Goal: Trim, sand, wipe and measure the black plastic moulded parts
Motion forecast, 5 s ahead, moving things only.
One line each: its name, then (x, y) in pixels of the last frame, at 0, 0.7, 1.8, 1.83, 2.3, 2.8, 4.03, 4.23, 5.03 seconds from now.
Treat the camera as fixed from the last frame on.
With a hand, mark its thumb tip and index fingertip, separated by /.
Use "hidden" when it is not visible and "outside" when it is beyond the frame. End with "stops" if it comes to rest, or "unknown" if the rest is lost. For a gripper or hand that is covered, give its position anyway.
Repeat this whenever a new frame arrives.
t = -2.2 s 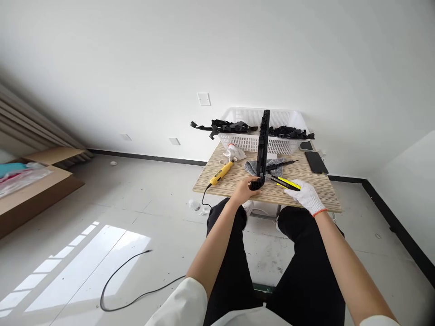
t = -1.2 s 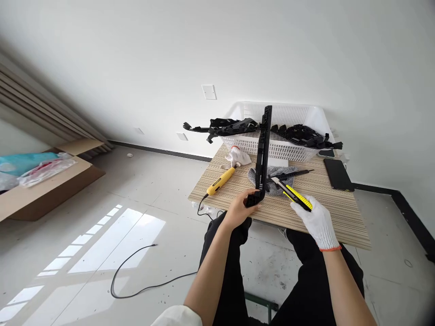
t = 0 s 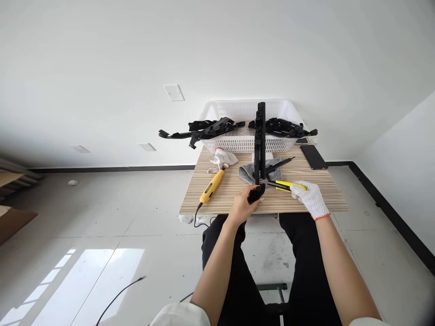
yellow and black utility knife: (287, 186) (285, 182) hidden hidden (284, 164) (301, 152) (291, 178) (289, 179) (281, 181)

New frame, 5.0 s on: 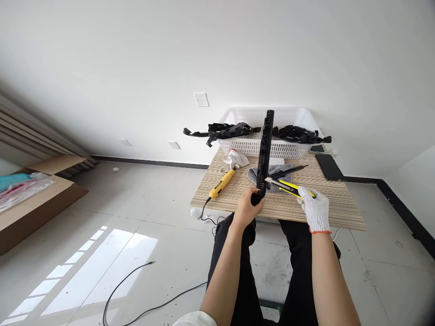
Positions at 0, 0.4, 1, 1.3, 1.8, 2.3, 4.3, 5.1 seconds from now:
yellow and black utility knife: (290, 187) (290, 187) (290, 187) (290, 188) (298, 183) (295, 185) (298, 184) (292, 192)

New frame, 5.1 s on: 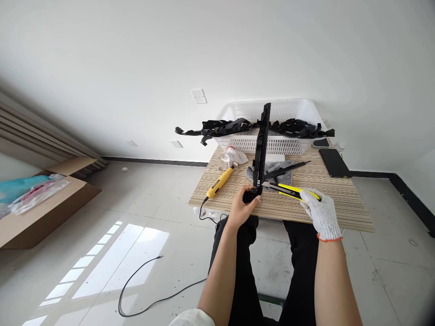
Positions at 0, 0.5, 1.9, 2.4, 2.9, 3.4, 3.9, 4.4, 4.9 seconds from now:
long black plastic moulded part: (261, 152) (261, 152) (263, 153) (263, 154) (264, 151) (263, 156) (271, 173) (267, 163) (269, 157)
yellow and black utility knife: (292, 191) (289, 191) (284, 193) (286, 195) (291, 194) (282, 189) (286, 218) (279, 209) (282, 193)
left hand: (259, 196)/(255, 191) (253, 190)/(254, 191) (254, 191)/(256, 192) (252, 190)/(256, 192) (258, 190)/(262, 190) (255, 193)/(258, 192) (263, 204)/(260, 199) (259, 199)/(259, 196) (252, 189)/(261, 190)
right hand: (299, 192)/(300, 190) (296, 194)/(298, 191) (288, 197)/(285, 186) (279, 193)/(277, 184) (284, 191)/(282, 186) (291, 186)/(286, 185) (289, 214)/(286, 207) (274, 215)/(276, 212) (283, 202)/(278, 194)

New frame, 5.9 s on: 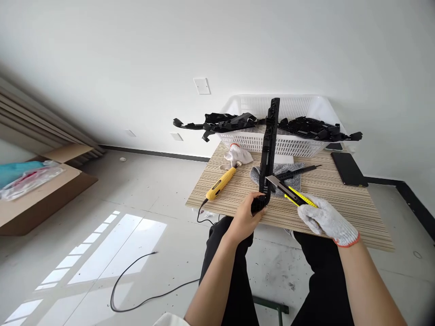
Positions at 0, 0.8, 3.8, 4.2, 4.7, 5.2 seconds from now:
yellow and black utility knife: (292, 194) (290, 203) hidden (304, 188) (305, 188) (308, 183)
right hand: (297, 206)/(298, 211) (299, 209)/(307, 216) unknown

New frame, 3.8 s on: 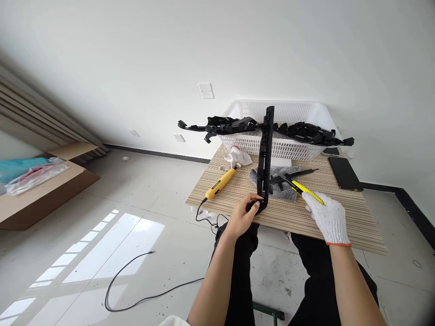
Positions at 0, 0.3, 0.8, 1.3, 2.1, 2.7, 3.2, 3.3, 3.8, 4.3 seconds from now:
yellow and black utility knife: hidden (301, 190) (302, 190) (305, 185) (308, 188) (301, 198) (299, 199) (300, 199) (295, 205) (294, 206)

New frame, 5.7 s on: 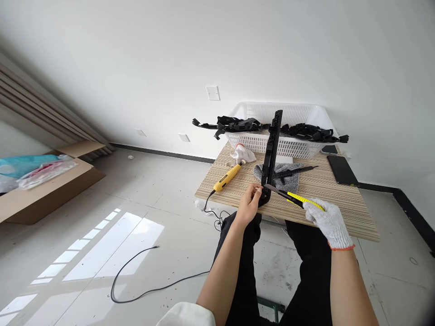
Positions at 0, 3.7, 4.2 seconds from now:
long black plastic moulded part: (271, 157) (278, 149) (278, 149)
left hand: (260, 188)/(262, 190) outside unknown

